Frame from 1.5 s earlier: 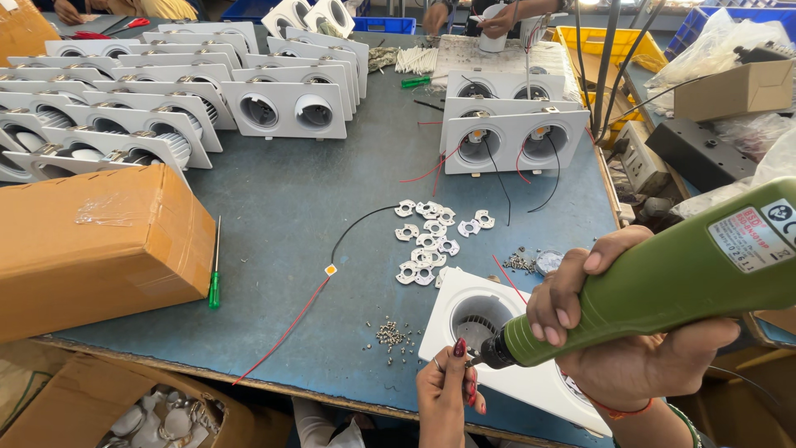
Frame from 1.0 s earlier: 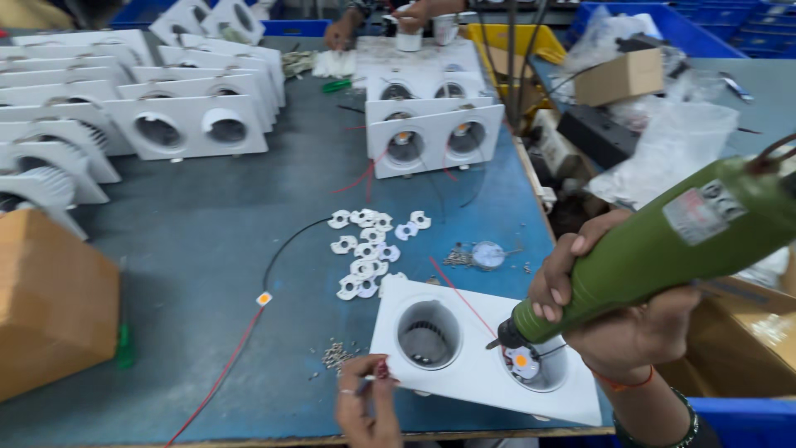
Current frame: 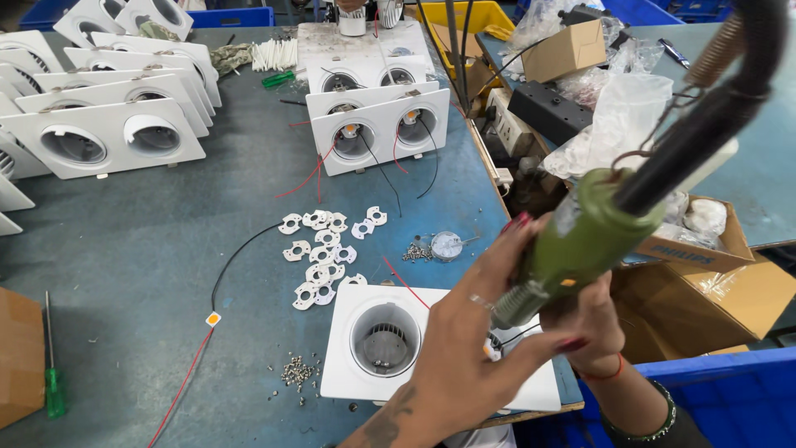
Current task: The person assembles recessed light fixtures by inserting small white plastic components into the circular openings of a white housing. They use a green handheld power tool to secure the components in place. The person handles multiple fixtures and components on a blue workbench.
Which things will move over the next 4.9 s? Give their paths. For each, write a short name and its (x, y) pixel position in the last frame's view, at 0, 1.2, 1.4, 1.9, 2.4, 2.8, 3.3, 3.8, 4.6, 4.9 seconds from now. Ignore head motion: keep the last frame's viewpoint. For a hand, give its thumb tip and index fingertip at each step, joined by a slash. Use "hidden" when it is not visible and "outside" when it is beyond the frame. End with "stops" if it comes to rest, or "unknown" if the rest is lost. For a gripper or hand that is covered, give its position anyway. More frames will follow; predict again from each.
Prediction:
green electric screwdriver: (575, 249) (542, 251) (545, 251) (543, 250) (541, 249) (535, 245) (522, 236) (531, 235) (539, 238) (557, 265)
left hand: (561, 341)/(518, 229) (529, 304)/(506, 231) (531, 307)/(507, 233) (529, 305)/(504, 233) (525, 302)/(505, 227) (523, 295)/(499, 231) (512, 280)/(488, 214) (521, 284)/(497, 216) (530, 286)/(506, 220) (558, 305)/(513, 227)
right hand: (603, 288)/(553, 221) (489, 349)/(492, 326) (489, 355)/(491, 330) (491, 359)/(500, 353) (493, 354)/(493, 344) (493, 354)/(495, 347) (478, 351)/(475, 333) (480, 347)/(489, 339) (522, 324)/(520, 297) (543, 333)/(554, 230)

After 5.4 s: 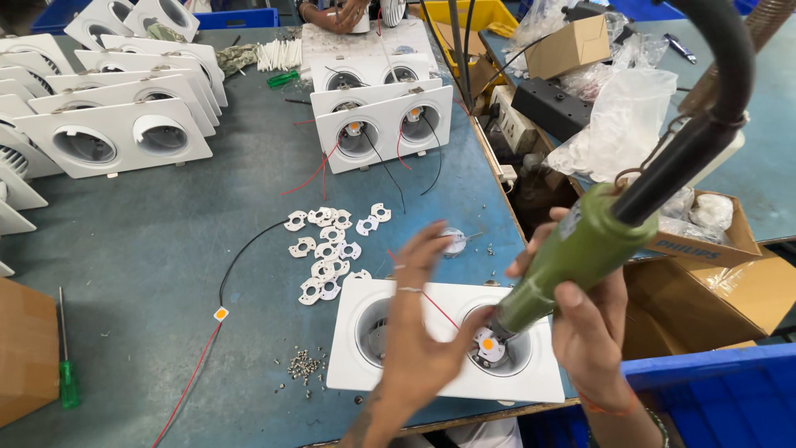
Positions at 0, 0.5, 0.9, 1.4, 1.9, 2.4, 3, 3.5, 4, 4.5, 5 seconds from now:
green electric screwdriver: (572, 261) (547, 295) (531, 293) (519, 293) (530, 294) (553, 207) (398, 191) (493, 242) stops
white two-opening light housing: (445, 339) (444, 338) (441, 338) (436, 336) (433, 343) (394, 355) stops
LED chip with red and black wires: (221, 314) (221, 314) (221, 314) (221, 314) (221, 314) (221, 314) (225, 309) (151, 361) (164, 380) (183, 350) (273, 310)
white plastic LED holder: (351, 251) (351, 251) (351, 251) (351, 251) (351, 251) (351, 251) (351, 251) (351, 251) (350, 244) (342, 225) (313, 278)
left hand: (490, 311)/(449, 243) (367, 330)/(341, 297) (366, 330)/(346, 294) (363, 334)/(351, 295) (362, 330)/(338, 293) (242, 356)/(226, 336) (217, 307)/(211, 308) (156, 365)/(154, 363) (162, 391)/(161, 388) (185, 367)/(189, 356) (267, 325)/(276, 313)
right hand: (564, 289)/(557, 218) (558, 332)/(517, 278) (545, 330)/(505, 278) (530, 325)/(497, 283) (551, 322)/(507, 276) (542, 244)/(539, 180) (419, 223)/(408, 155) (387, 207)/(383, 202) (368, 255)/(363, 245) (368, 213)/(363, 211) (358, 260)/(348, 256)

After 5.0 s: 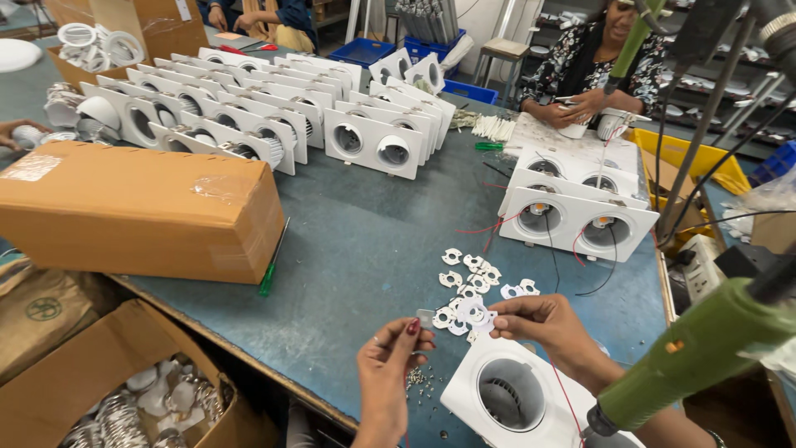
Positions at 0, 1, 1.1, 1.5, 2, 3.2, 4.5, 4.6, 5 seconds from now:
LED chip with red and black wires: (424, 319) (451, 333) (455, 331) (451, 337) (458, 344) (471, 340) (473, 330) (463, 322) (422, 299)
white plastic LED holder: (474, 312) (447, 331) (451, 331) (452, 343) (461, 346) (479, 340) (490, 329) (480, 320) (438, 297)
left hand: (411, 327)/(420, 323) (442, 333)/(443, 331) (449, 335)/(447, 331) (439, 328)/(449, 318) (444, 336)/(455, 323) (451, 341)/(460, 333) (453, 338)/(460, 335) (443, 330)/(449, 327) (412, 306)/(411, 300)
right hand: (502, 321)/(491, 313) (469, 340)/(470, 320) (468, 333)/(468, 312) (468, 345)/(472, 331) (464, 344)/(462, 333) (477, 341)/(470, 342) (492, 333)/(487, 325) (529, 319)/(523, 305) (624, 374)/(627, 359)

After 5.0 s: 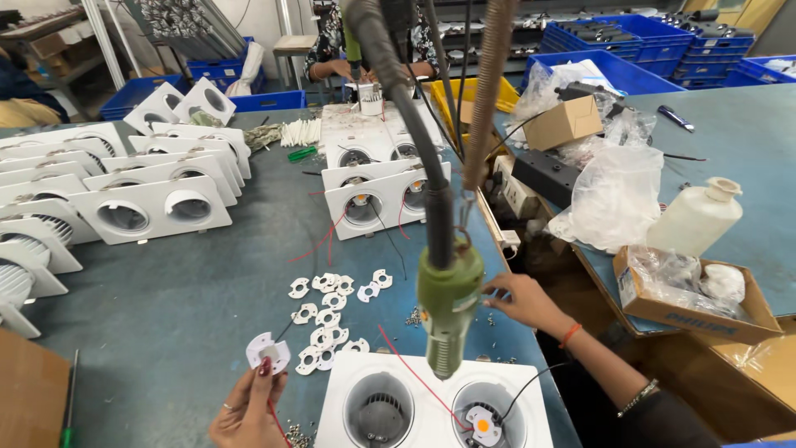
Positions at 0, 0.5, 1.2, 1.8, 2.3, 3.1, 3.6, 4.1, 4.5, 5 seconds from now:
LED chip with red and black wires: (269, 355) (282, 358) (280, 361) (270, 364) (270, 363) (273, 362) (294, 354) (320, 333) stops
white plastic LED holder: (267, 353) (280, 357) (280, 360) (270, 363) (270, 363) (273, 362) (293, 352) (320, 332) stops
thin metal paste applicator: (483, 299) (467, 309) hidden hidden (463, 315) hidden hidden (353, 298) (336, 315) (333, 336)
left hand: (266, 366)/(264, 359) (278, 372)/(275, 365) (276, 374)/(277, 367) (266, 377)/(268, 372) (266, 379)/(267, 372) (268, 376)/(270, 369) (288, 371)/(291, 361) (314, 347)/(320, 336) stops
right hand: (485, 304)/(483, 289) (476, 312)/(471, 308) (469, 325)/(467, 296) (472, 313)/(479, 306) (472, 313)/(466, 312) (482, 302)/(480, 304) (485, 267)/(471, 268) (364, 302)/(355, 298) (347, 318)/(337, 312) (349, 346)/(333, 337)

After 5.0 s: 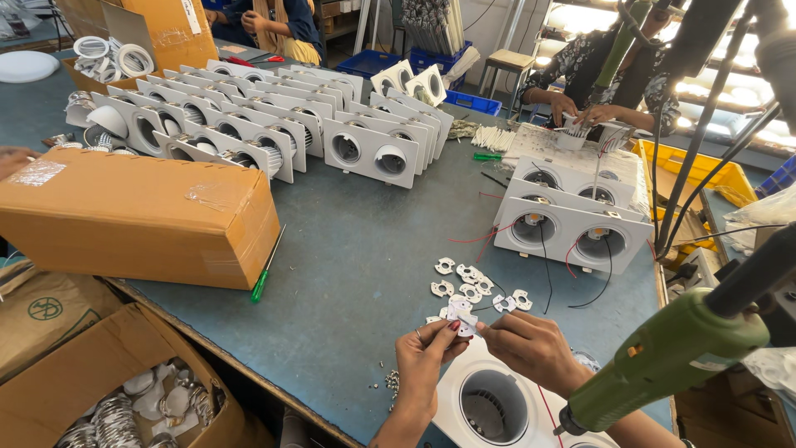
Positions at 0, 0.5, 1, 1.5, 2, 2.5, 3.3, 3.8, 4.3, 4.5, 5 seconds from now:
LED chip with red and black wires: (460, 320) (463, 326) (467, 322) (353, 297) (349, 304) (367, 339) (459, 444) (461, 440) outside outside (489, 407)
white plastic LED holder: (460, 320) (463, 326) (467, 322) (353, 297) (349, 304) (367, 339) (459, 444) (461, 439) outside outside (489, 409)
thin metal paste applicator: (474, 326) (478, 331) (492, 313) hidden hidden hidden (598, 376) stops
left hand: (452, 325)/(460, 323) (454, 330)/(461, 328) (458, 329)/(464, 326) (348, 312)/(349, 304) (343, 316)/(346, 310) (355, 358)/(359, 345) outside/(450, 444) (436, 443)/(449, 431) outside outside (467, 415)/(474, 408)
right hand: (484, 343)/(478, 327) (495, 346)/(484, 330) (511, 326)/(501, 311) (606, 377)/(606, 353) (593, 374)/(591, 353) outside outside/(460, 440) outside/(472, 435) outside outside (524, 437)/(499, 411)

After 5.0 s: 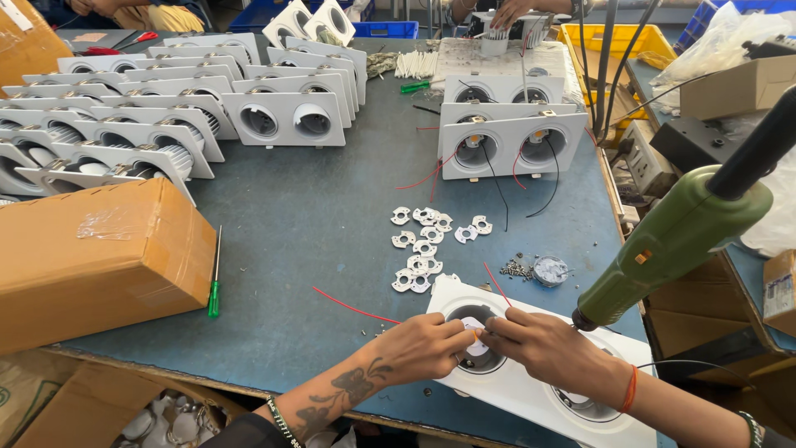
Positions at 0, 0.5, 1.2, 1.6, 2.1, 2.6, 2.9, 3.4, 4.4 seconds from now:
LED chip with red and black wires: (474, 335) (476, 347) (478, 351) (473, 348) stops
white plastic LED holder: (474, 336) (476, 351) (478, 354) (477, 353) stops
left hand: (455, 349)/(460, 340) (449, 366)/(448, 363) (456, 369)/(451, 366) (457, 364)/(457, 363) (473, 405)/(460, 363) (475, 405)/(466, 365) stops
right hand: (511, 349)/(484, 335) (514, 374)/(495, 349) (507, 373)/(499, 350) (507, 372)/(493, 352) (505, 376)/(489, 350) (503, 376)/(488, 352) (501, 376)/(486, 350) (515, 355)/(486, 338) (547, 372)/(505, 350)

